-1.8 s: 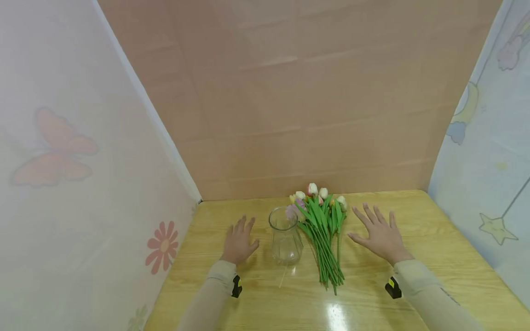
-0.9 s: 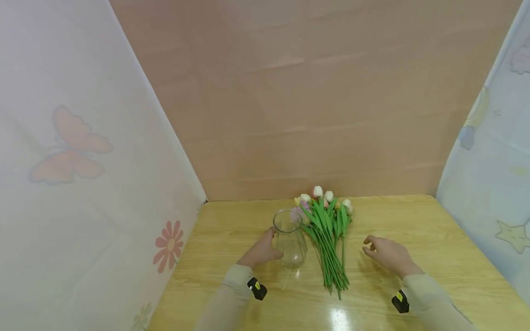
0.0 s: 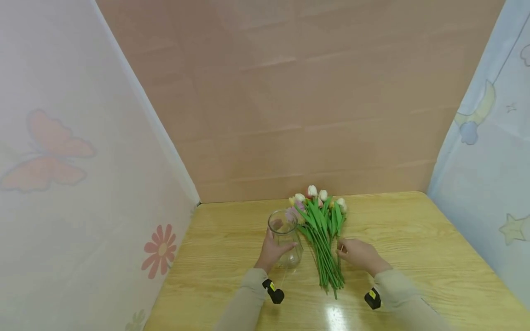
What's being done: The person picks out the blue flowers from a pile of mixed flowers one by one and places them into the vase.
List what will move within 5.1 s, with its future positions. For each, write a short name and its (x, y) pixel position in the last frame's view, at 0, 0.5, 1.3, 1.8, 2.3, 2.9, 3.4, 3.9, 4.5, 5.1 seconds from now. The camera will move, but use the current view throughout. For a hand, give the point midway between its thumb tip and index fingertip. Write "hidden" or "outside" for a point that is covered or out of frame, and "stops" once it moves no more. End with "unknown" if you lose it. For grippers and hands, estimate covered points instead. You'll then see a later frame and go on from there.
white tulip with pink-tinged base: (325, 227) (325, 227) (331, 219) (372, 210) (385, 224) (382, 233) stops
white tulip: (318, 229) (318, 229) (318, 229) (318, 229) (318, 229) (318, 229) (318, 229) (319, 228) (323, 228) (334, 209)
right hand: (344, 257) (336, 254) (341, 230) (380, 219) (392, 231) (395, 246) (363, 235) (329, 248) (329, 239) (341, 219)

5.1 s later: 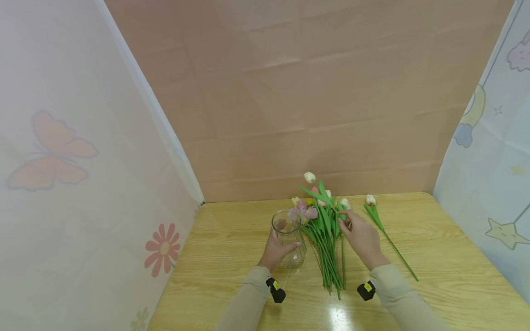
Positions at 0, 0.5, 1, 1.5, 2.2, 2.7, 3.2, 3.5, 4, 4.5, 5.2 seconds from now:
white tulip: (335, 211) (375, 217) (382, 231) (378, 232) stops
pale pink tulip: (332, 233) (332, 233) (332, 233) (332, 233) (332, 233) (332, 233) (333, 232) (338, 227) (356, 217) (383, 214) (397, 237)
right hand: (344, 220) (383, 221) (391, 238) (394, 246) (366, 234) (337, 249) (340, 246) (345, 236) (364, 224) (392, 217) (405, 242)

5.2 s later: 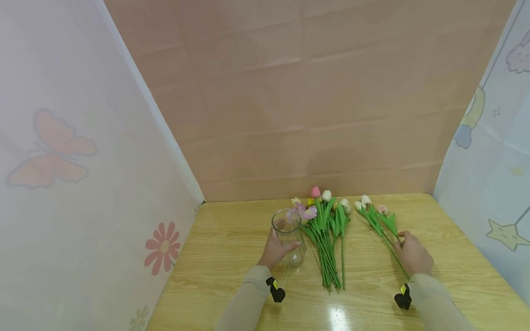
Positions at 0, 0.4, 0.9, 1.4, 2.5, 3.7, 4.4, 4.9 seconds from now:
lilac lily-like flower: (316, 236) (316, 236) (316, 236) (317, 236) (325, 220) (396, 231) (400, 230) (400, 230)
right hand: (405, 243) (407, 246) (349, 229) (320, 253) (331, 229) (401, 240) (353, 236) (331, 253)

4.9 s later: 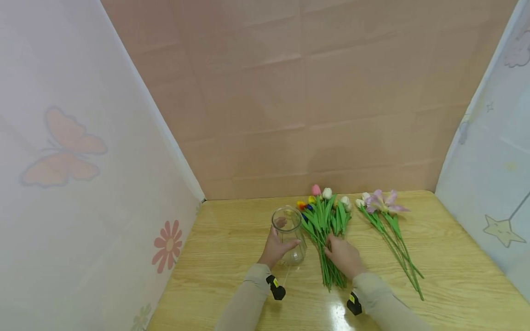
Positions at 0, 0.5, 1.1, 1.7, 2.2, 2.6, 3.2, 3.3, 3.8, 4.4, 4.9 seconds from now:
orange-red tulip: (320, 232) (320, 233) (321, 225) (365, 203) (387, 220) (387, 228) stops
right hand: (331, 252) (331, 248) (328, 232) (373, 217) (394, 231) (398, 240) (380, 232) (368, 232) (338, 248) (338, 246) (342, 237)

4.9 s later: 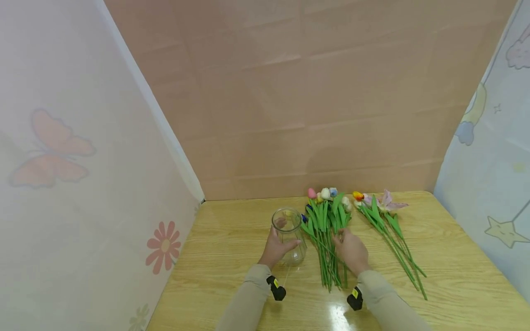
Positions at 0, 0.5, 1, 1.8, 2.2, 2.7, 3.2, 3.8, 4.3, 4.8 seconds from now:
light blue and white tulip: (339, 227) (349, 208) (383, 205) (392, 225) stops
cream white tulip: hidden (344, 234) (344, 234) (344, 234) (344, 234) (344, 234) (343, 234) (350, 225) (352, 221) (358, 216)
right hand: (342, 237) (355, 223) (392, 222) (408, 245) (403, 238) (358, 240) (352, 256) (357, 234) (361, 229) (368, 226)

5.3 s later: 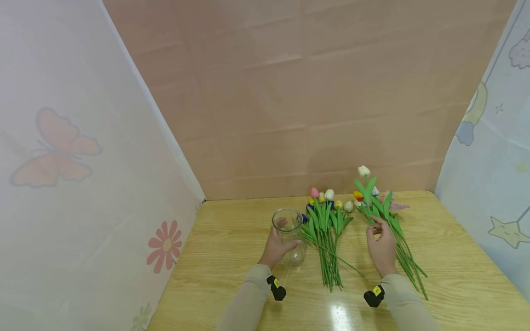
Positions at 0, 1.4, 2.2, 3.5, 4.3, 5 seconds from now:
cream white tulip: (369, 211) (405, 230) (411, 231) stops
pale yellow tulip: (317, 245) (317, 245) (317, 245) (320, 242) (359, 203) (402, 209)
right hand: (377, 223) (413, 242) (390, 237) (331, 249) (371, 219) (411, 224)

